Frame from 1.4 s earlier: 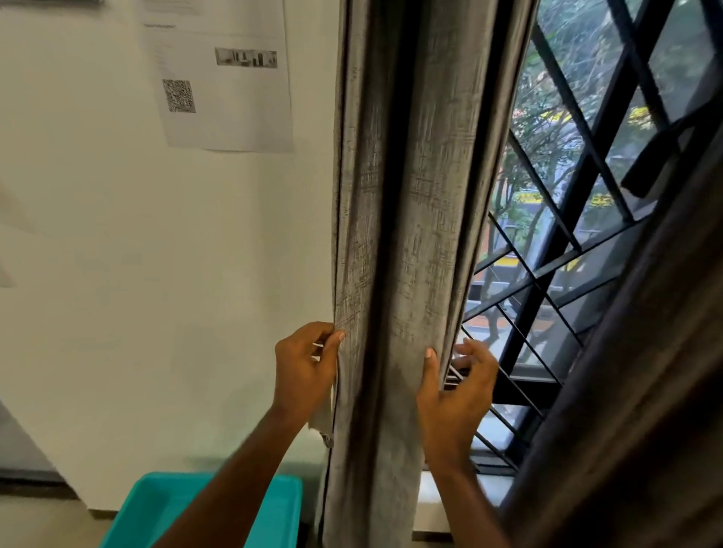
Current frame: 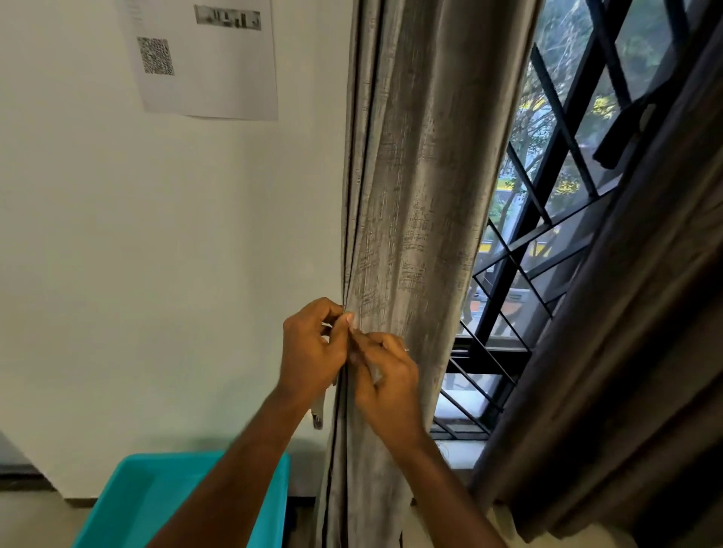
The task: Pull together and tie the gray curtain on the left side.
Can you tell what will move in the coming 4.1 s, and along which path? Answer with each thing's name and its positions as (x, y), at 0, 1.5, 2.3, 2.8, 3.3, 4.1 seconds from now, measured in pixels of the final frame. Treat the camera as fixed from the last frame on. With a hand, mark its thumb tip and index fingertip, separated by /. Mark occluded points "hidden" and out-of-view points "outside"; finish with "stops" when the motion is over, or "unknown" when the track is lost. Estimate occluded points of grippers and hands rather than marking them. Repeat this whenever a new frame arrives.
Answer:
gray curtain: (398, 282) (414, 294) (415, 274) (396, 275) stops
left hand: (346, 311)/(344, 324) (383, 309)/(388, 318) (384, 298)/(377, 310) (377, 298)/(371, 309) (388, 304)/(383, 315) (374, 316)/(393, 316)
right hand: (358, 352)/(350, 335) (394, 336)/(394, 336) (423, 318)/(449, 305) (426, 315)/(417, 316) (396, 323)/(391, 322) (381, 325)/(390, 327)

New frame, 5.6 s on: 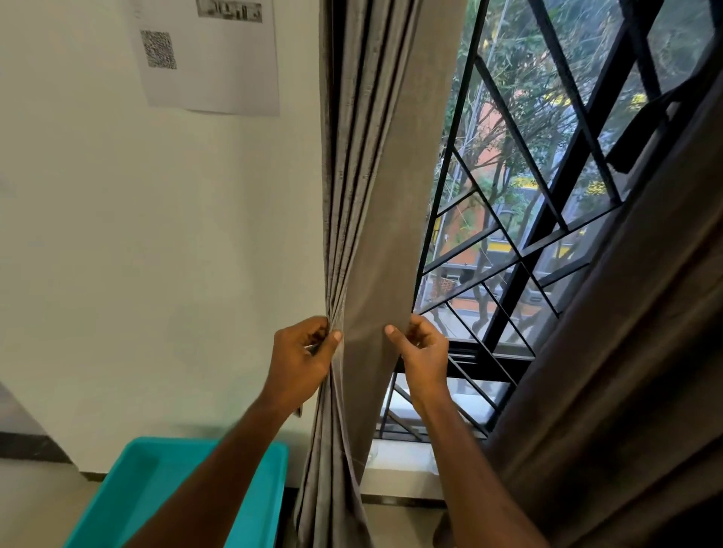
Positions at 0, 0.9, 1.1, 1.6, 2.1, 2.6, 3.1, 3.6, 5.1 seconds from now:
gray curtain: (367, 288) (381, 300) (380, 299) (373, 297) (368, 297) (370, 300) (365, 297) (359, 296) (352, 295)
left hand: (338, 332)/(334, 342) (368, 334)/(365, 336) (366, 332)/(358, 340) (350, 340)/(338, 349) (344, 323)/(339, 333) (358, 335)/(357, 335) (349, 334)/(340, 343) (329, 329)/(321, 336) (324, 331)/(314, 342)
right hand: (389, 329)/(393, 320) (368, 348)/(359, 352) (358, 367)/(346, 356) (391, 344)/(394, 326) (381, 358)/(383, 344) (358, 351)/(351, 346) (382, 344)/(383, 329) (385, 345)/(391, 350) (379, 332)/(379, 332)

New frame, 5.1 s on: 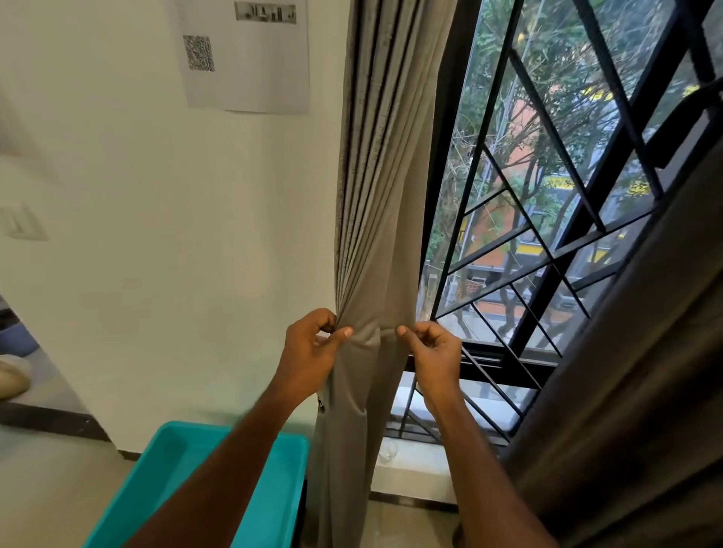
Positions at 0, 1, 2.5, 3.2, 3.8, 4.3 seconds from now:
gray curtain: (376, 292) (361, 288) (361, 282) (366, 297) (379, 306) (369, 297)
gray fabric tieback strap: hidden hidden (358, 339) (370, 342) (381, 357) (372, 336)
left hand: (347, 326)/(338, 336) (360, 326)/(356, 323) (352, 322)/(343, 330) (372, 336)/(364, 343) (382, 358)/(390, 355) (372, 337)/(374, 350)
right hand: (402, 329)/(402, 329) (333, 369)/(328, 366) (348, 346)/(340, 368) (356, 369)/(352, 374) (384, 384)/(386, 387) (376, 352)/(377, 336)

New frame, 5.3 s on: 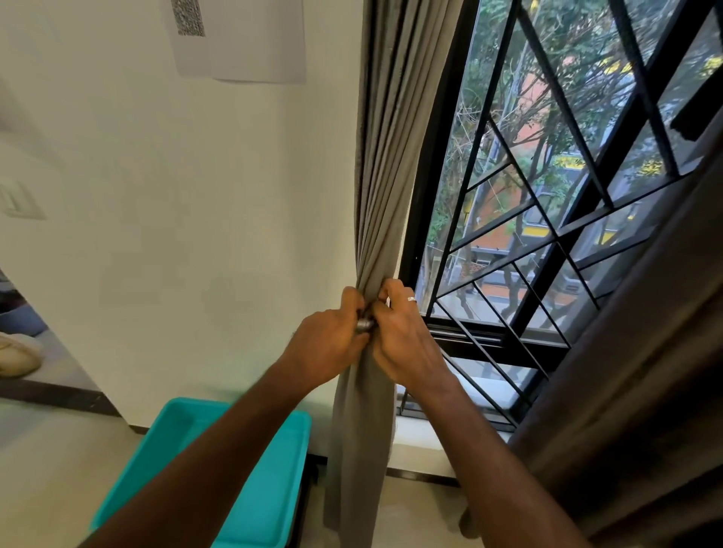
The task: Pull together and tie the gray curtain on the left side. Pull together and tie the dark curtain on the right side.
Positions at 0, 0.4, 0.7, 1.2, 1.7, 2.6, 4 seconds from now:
gray curtain: (376, 271) (367, 271) (376, 273) (375, 268) (388, 256) (400, 234) outside
gray fabric tieback strap: (365, 323) (371, 316) (379, 327) (373, 312) (386, 302) (401, 274) hidden
left hand: (375, 322)/(364, 304) (363, 305)/(365, 313) (375, 305)/(377, 330) (361, 298)/(375, 308) (372, 256)/(384, 273) (421, 219)/(403, 229) unknown
right hand: (373, 318)/(371, 325) (382, 311)/(399, 309) (365, 333)/(372, 343) (377, 319)/(380, 337) (395, 327)/(396, 341) (447, 255)/(442, 238) unknown

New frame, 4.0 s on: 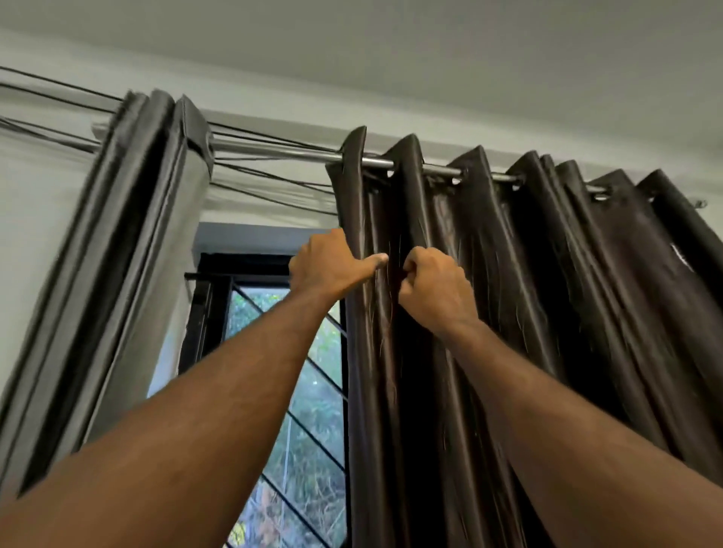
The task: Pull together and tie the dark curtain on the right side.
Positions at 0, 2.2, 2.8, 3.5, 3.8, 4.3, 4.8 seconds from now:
dark brown curtain: (424, 350) (410, 305) (433, 314) (440, 322) (438, 319) (395, 315) (403, 344)
left hand: (389, 254)/(346, 253) (294, 259)/(304, 259) (360, 262)/(354, 252) (385, 269)/(367, 274) (365, 271)/(356, 269) (344, 275)/(350, 278) (361, 302)/(359, 294)
right hand: (408, 274)/(407, 271) (286, 218)/(276, 211) (442, 263)/(457, 253) (364, 256)/(351, 255) (435, 240)/(443, 229) (363, 249)/(360, 251) (387, 290)/(390, 279)

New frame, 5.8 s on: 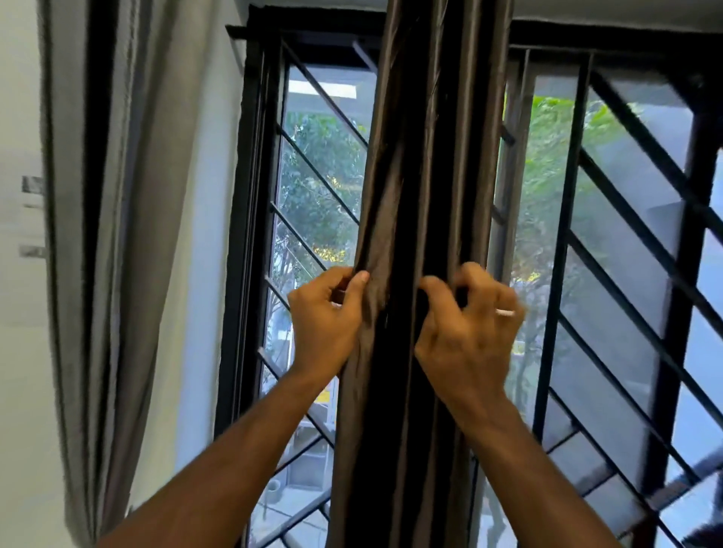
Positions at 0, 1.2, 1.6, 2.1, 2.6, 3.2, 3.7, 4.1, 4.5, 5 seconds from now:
dark brown curtain: (418, 288) (439, 305) (444, 320) (452, 312) (414, 308) (393, 291) (414, 294) (426, 294) (424, 296) (410, 301)
left hand: (360, 273)/(364, 279) (394, 362)/(400, 355) (408, 387)/(424, 383) (411, 308)/(376, 341) (339, 299)/(317, 333) (319, 295)/(295, 333) (347, 305)/(326, 341) (367, 294)/(345, 345) (346, 302)/(312, 339) (352, 302)/(318, 336)
right hand: (447, 301)/(435, 283) (413, 360)/(412, 342) (419, 352)/(417, 355) (441, 360)/(439, 364) (424, 373)/(440, 360) (398, 334)/(430, 309) (371, 335)/(371, 321) (359, 341)/(349, 335) (462, 330)/(516, 297) (464, 345)/(464, 327)

